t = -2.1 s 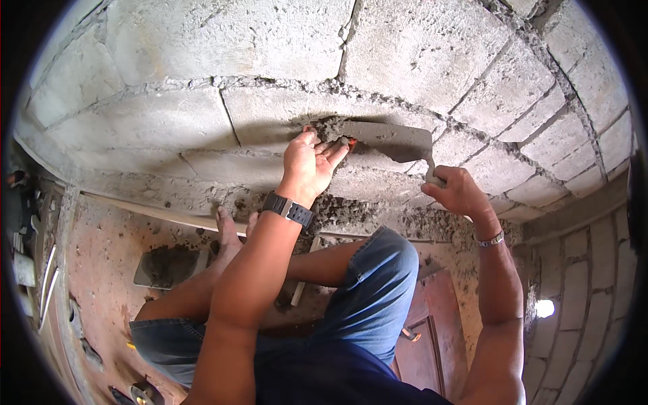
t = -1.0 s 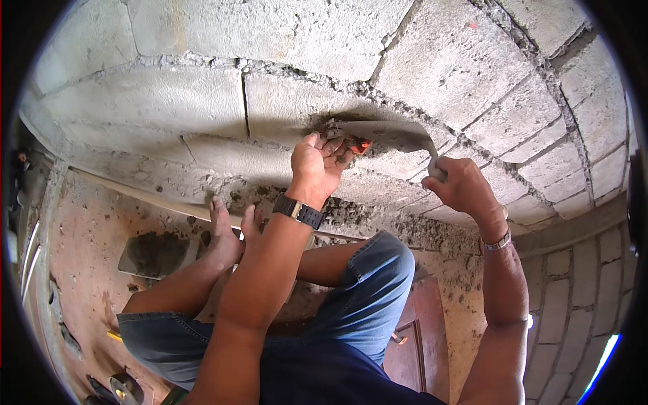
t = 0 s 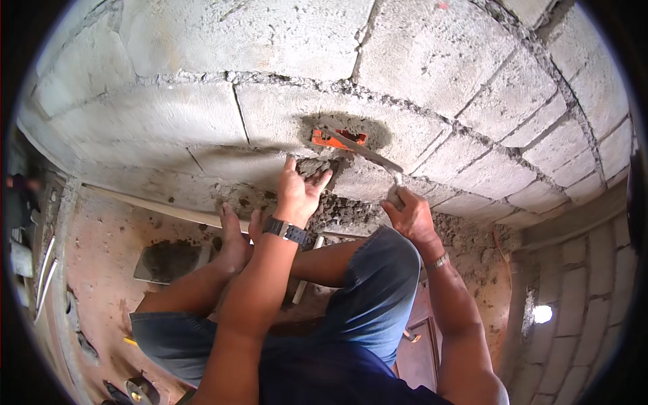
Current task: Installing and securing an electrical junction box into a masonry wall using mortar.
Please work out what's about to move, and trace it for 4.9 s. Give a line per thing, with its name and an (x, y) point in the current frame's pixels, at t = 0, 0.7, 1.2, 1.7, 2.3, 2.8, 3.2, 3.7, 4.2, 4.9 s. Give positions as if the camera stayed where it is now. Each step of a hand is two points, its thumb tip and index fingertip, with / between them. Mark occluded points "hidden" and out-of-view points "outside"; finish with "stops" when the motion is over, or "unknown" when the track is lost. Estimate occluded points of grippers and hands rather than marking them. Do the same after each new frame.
metal masonry trowel with pale handle: (380, 161) (389, 170) (429, 187) (436, 151) (420, 117) (468, 128) (445, 183) (431, 160) (428, 145) (439, 166)
left hand: (291, 157)/(304, 155) (275, 175)/(285, 176) (300, 182)/(307, 182) (347, 167)/(357, 164) (349, 156)/(359, 152) (352, 155)/(359, 150) (354, 151)/(362, 147) (346, 154)/(362, 150) stops
right hand: (385, 204)/(395, 200) (382, 209)/(392, 210) (438, 229)/(449, 226) (462, 189)/(470, 180) (457, 138)/(478, 139) (495, 182)/(508, 178) (467, 223)/(478, 216) (452, 197)/(463, 192) (456, 179)/(465, 174) (466, 205)/(478, 201)

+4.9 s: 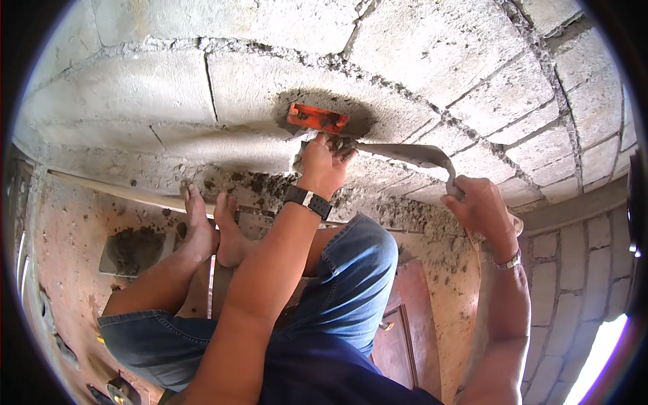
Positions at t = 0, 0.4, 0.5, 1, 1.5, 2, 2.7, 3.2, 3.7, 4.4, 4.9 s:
metal masonry trowel with pale handle: (423, 155) (422, 119) (421, 116) (426, 97) (409, 164) (424, 141) (413, 141) (406, 116) (437, 129) (413, 271) (417, 263)
left hand: (321, 132)/(336, 128) (321, 135)/(337, 133) (321, 136)/(337, 133) (324, 135)/(340, 132) (299, 154)/(315, 154) (296, 167)/(312, 169) (279, 182)/(297, 186) (261, 187)/(279, 190) (251, 194)/(251, 189) (294, 172)/(285, 145) (326, 156)/(323, 144)
right hand: (450, 198)/(462, 194) (459, 158)/(471, 153) (457, 153)/(470, 149) (472, 136)/(488, 135) (426, 202)/(437, 197) (443, 187)/(453, 184) (430, 186)/(443, 182) (431, 167)/(444, 164) (446, 184)/(455, 184) (406, 290)/(400, 299) (410, 287)/(406, 295)

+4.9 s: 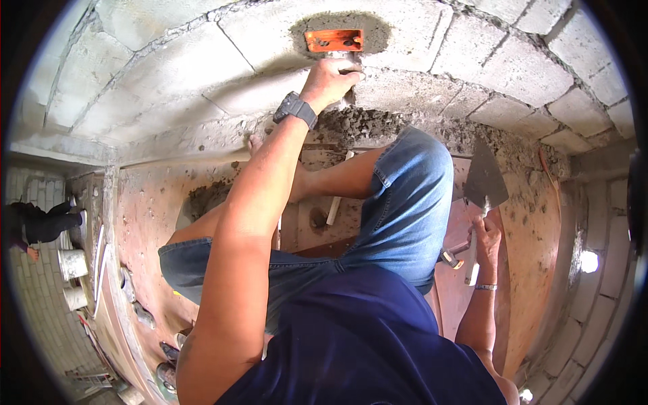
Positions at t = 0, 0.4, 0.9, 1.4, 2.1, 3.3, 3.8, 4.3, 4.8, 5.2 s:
metal masonry trowel with pale handle: (485, 188) (486, 100) (481, 103) (481, 106) (371, 83) (215, 182) stops
left hand: (360, 75)/(357, 67) (338, 42)/(327, 61) (362, 37)/(344, 50) (329, 34)/(316, 60) (180, 135)/(183, 136) (258, 151)/(246, 143) (163, 144)/(161, 136) (254, 163)/(256, 167) (241, 172)/(239, 171) (239, 169)/(234, 165)
right hand: (479, 216)/(475, 227) (481, 153)/(490, 165) (475, 150)/(483, 168) (477, 154)/(481, 171) (397, 144)/(424, 137) (513, 203)/(515, 207) (448, 262)/(461, 247) (431, 301)/(439, 297) (442, 332)/(439, 332) (461, 365)/(452, 375)

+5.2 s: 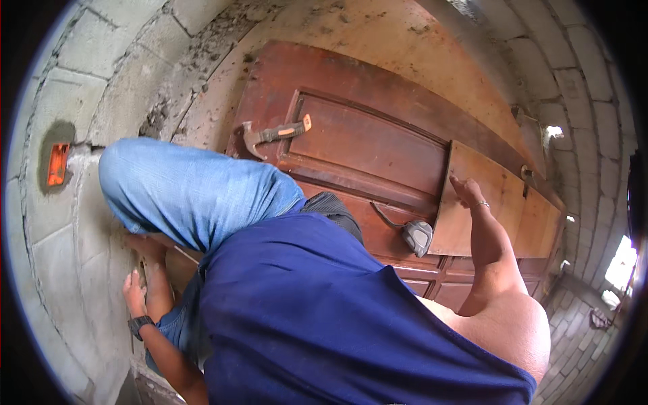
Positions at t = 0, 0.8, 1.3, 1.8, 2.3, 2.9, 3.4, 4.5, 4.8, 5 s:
yellow spirit level: (232, 362) (232, 362) (232, 362) (241, 350) (134, 404) (100, 268) (84, 199) (71, 188) stops
left hand: (134, 271)/(135, 271) (113, 286)/(105, 274) (236, 383)/(225, 379) (239, 330)/(240, 326) (154, 393)/(143, 383) (84, 313)/(72, 287) (68, 254)/(73, 245) (59, 246)/(65, 235) stops
right hand: (453, 177)/(459, 191) (179, 215)/(173, 203) (161, 235)/(158, 226) (207, 84)/(218, 83) (109, 336)/(92, 319) (98, 197)/(110, 205) (88, 116)/(95, 122) (70, 109)/(87, 115) stops

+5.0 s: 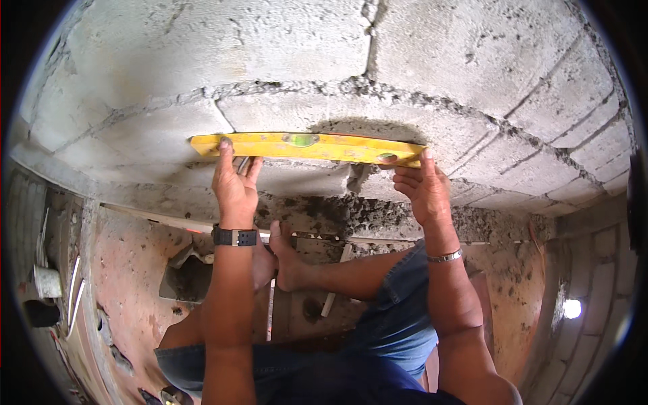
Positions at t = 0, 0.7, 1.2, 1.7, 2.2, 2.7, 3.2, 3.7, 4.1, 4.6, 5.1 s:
yellow spirit level: (309, 147) (309, 147) (310, 147) (312, 145) (309, 145) (311, 144) (314, 143) (314, 143) (311, 143) (254, 239) (162, 345)
left hand: (223, 143)/(232, 140) (223, 142)/(233, 140) (224, 142)/(232, 143) (227, 141)/(236, 143) (226, 141)/(233, 144) (227, 140)/(234, 142) (229, 140)/(238, 139) (229, 139)/(238, 139) (227, 139)/(235, 141) (192, 226)/(223, 211) (137, 353)/(152, 314)
right hand: (428, 149)/(409, 158) (427, 148)/(407, 160) (427, 148)/(408, 160) (431, 148)/(410, 159) (430, 148)/(409, 159) (430, 147)/(409, 158) (433, 147)/(412, 158) (431, 147)/(410, 158) (431, 147)/(410, 157) (335, 293)/(339, 286) (303, 365)/(300, 356)

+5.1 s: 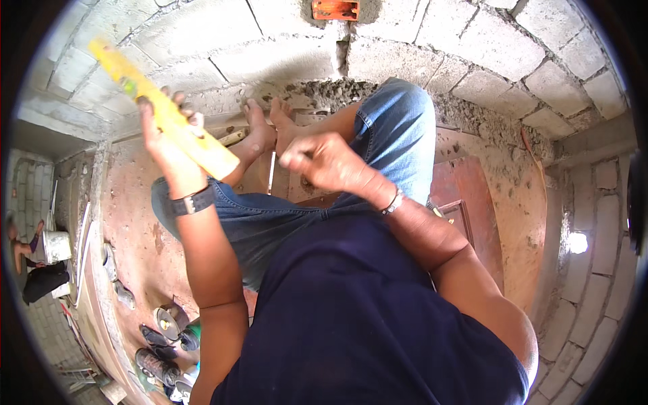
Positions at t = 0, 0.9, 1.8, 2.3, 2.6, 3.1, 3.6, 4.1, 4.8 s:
yellow spirit level: (165, 110) (149, 127) (156, 125) (158, 124) (157, 123) (160, 124) (160, 125) (113, 153) (197, 247)
left hand: (143, 103)/(167, 90) (136, 124)/(153, 110) (141, 125)/(161, 109) (143, 125)/(165, 109) (143, 124)/(166, 107) (145, 127)/(167, 109) (145, 128)/(167, 111) (98, 155)/(117, 136) (205, 246)/(202, 256)
right hand: (288, 153)/(286, 152) (325, 21)/(320, 16) (327, 30)/(327, 34) (329, 38)/(345, 18) (322, 39)/(335, 20) (335, 30)/(357, 18) (332, 27)/(358, 18) (297, 54)/(302, 58) (243, 129)/(244, 125)

